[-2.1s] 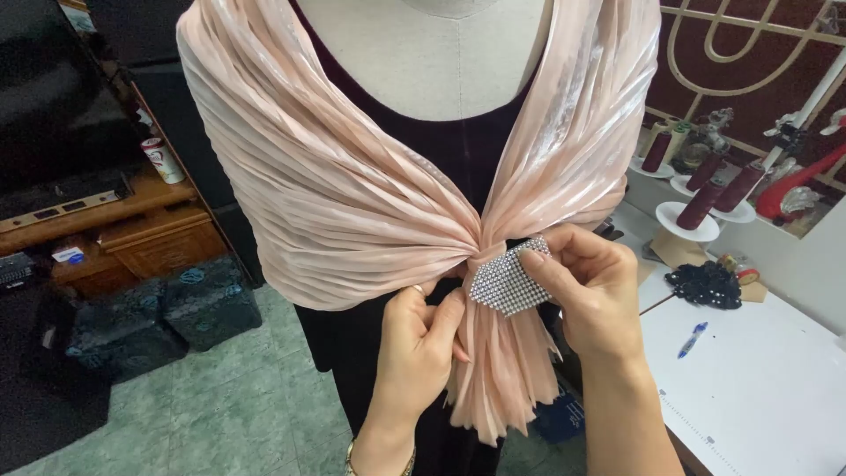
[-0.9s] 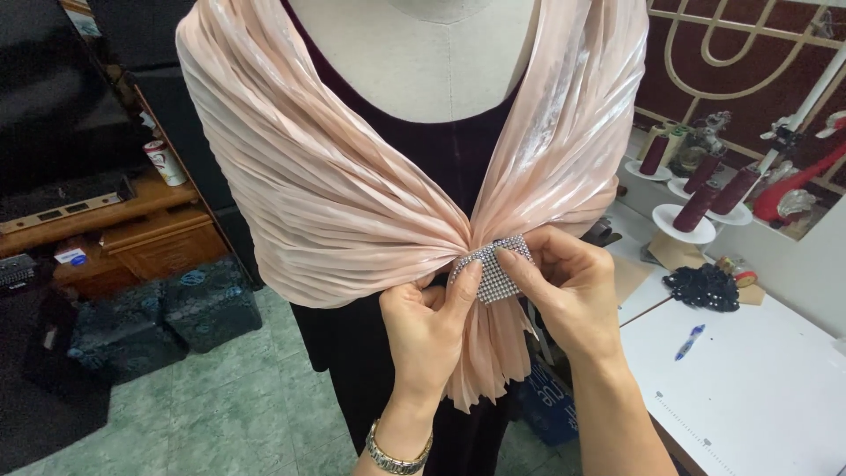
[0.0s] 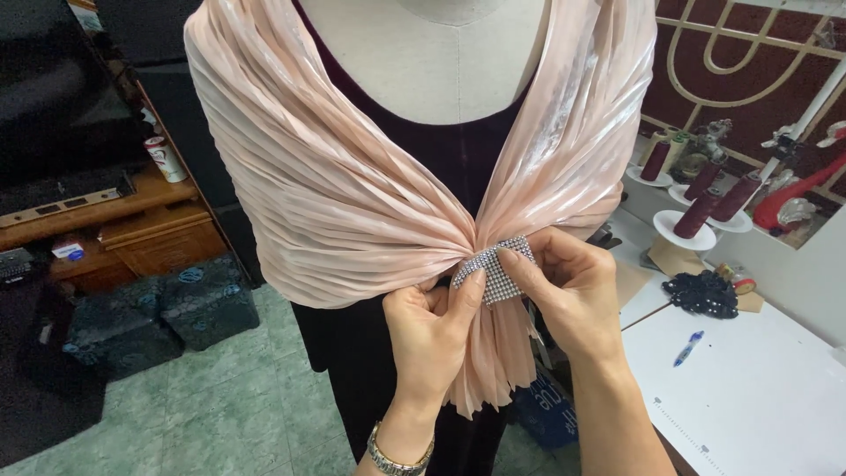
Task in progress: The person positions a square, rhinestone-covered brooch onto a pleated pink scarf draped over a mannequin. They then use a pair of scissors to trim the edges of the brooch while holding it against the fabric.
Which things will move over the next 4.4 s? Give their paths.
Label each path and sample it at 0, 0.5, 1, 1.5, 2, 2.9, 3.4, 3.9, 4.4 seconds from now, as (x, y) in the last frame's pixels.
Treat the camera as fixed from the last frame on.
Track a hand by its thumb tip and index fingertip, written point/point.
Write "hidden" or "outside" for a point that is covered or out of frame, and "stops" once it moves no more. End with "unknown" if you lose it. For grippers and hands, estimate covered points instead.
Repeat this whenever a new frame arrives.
left hand: (482, 272)/(477, 262) (482, 271)/(478, 261) (434, 276)/(430, 308) (433, 276)/(421, 324) (439, 267)/(463, 265) (480, 265)/(479, 264) (478, 267)/(472, 294) (479, 267)/(473, 289) (477, 268)/(467, 299)
right hand: (501, 255)/(512, 270) (501, 260)/(507, 268) (500, 254)/(507, 264) (501, 254)/(507, 267) (499, 256)/(509, 270) (509, 264)/(511, 264) (509, 271)/(512, 267) (508, 268)/(510, 259) (507, 263)/(509, 259)

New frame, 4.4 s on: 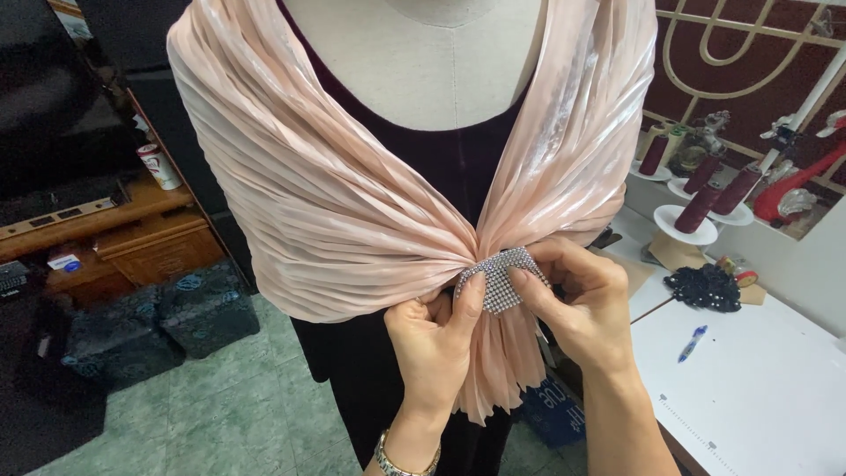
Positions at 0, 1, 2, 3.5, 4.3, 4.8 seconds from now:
square silver rhinestone brooch: (500, 280) (501, 280) (513, 297) (505, 287) (504, 280) (501, 281)
left hand: (480, 277)/(470, 309) (482, 279)/(472, 309) (459, 279)/(460, 278) (466, 293)/(470, 291) (484, 280)/(472, 277) (482, 277)/(473, 276)
right hand: (510, 272)/(512, 267) (512, 272)/(514, 267) (524, 288)/(522, 286) (511, 273)/(519, 279) (505, 267)/(516, 277) (522, 267)/(528, 253)

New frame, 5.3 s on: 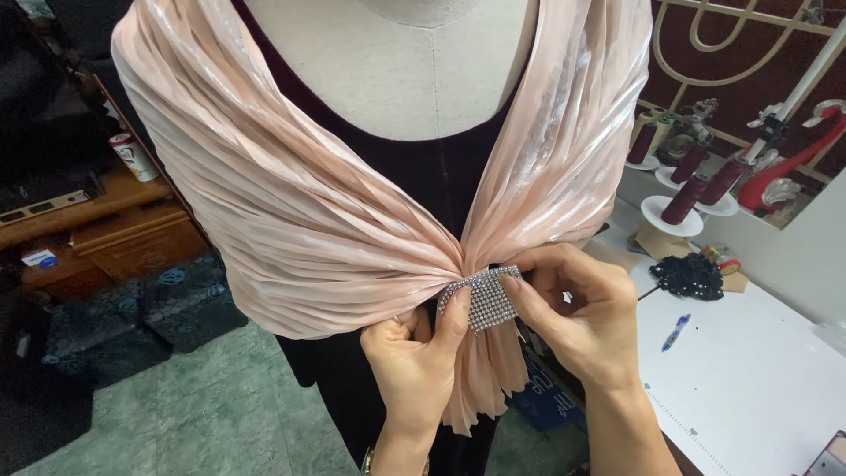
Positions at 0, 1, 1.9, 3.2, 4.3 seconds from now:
left hand: (463, 291)/(437, 338) (464, 293)/(437, 339) (464, 295)/(443, 330) (465, 295)/(455, 289) (466, 293)/(456, 295)
right hand: (503, 280)/(511, 270) (497, 275)/(504, 277) (497, 276)/(502, 279) (498, 274)/(501, 277) (497, 288)/(499, 295)

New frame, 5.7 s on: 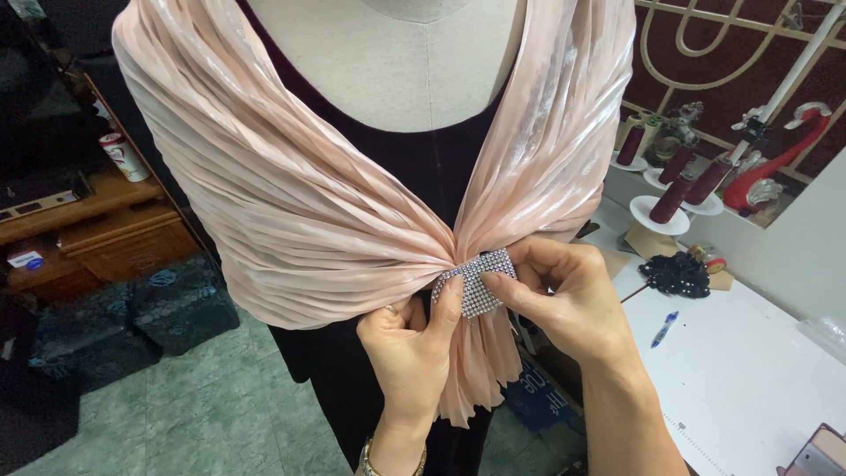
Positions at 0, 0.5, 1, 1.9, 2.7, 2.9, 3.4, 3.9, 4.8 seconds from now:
left hand: (457, 281)/(448, 280) (458, 280)/(448, 279) (458, 281)/(449, 279) (459, 283)/(447, 310) (459, 282)/(451, 301) (459, 283)/(453, 284) (460, 283)/(453, 279) (461, 283)/(454, 279) (461, 282)/(453, 291)

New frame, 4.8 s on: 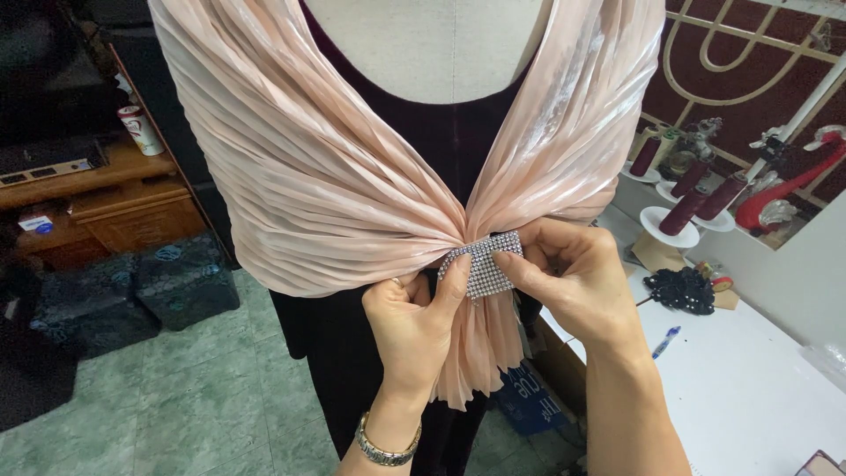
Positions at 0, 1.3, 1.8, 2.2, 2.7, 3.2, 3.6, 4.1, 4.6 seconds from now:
left hand: (466, 259)/(457, 269) (468, 260)/(460, 259) (466, 260)/(458, 267) (465, 259)/(455, 284) (464, 258)/(457, 276) (465, 259)/(460, 262) (465, 258)/(460, 268) (464, 258)/(450, 293) (462, 260)/(448, 295)
right hand: (497, 256)/(505, 267) (500, 244)/(517, 263) (500, 245)/(513, 262) (499, 243)/(519, 267) (500, 243)/(518, 265) (501, 243)/(512, 250) (501, 243)/(511, 251) (499, 244)/(506, 244) (497, 241)/(513, 255)

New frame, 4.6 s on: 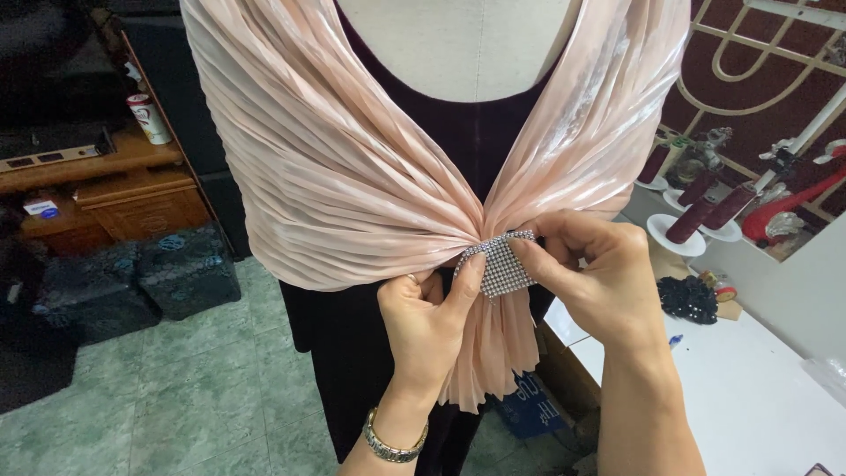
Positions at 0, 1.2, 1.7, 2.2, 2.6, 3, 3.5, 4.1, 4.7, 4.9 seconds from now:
left hand: (480, 259)/(464, 294) (481, 271)/(478, 248) (479, 272)/(470, 247) (478, 275)/(467, 249) (479, 274)/(469, 249) (479, 275)/(469, 251) (478, 275)/(470, 251) (494, 275)/(475, 260) (503, 307)/(493, 295) (504, 307)/(493, 291)
right hand: (516, 241)/(530, 256) (523, 240)/(534, 259) (525, 240)/(562, 266) (528, 240)/(549, 264) (529, 240)/(567, 265) (528, 241)/(579, 268) (526, 240)/(579, 267) (525, 240)/(558, 265) (524, 238)/(534, 255) (523, 238)/(527, 252)

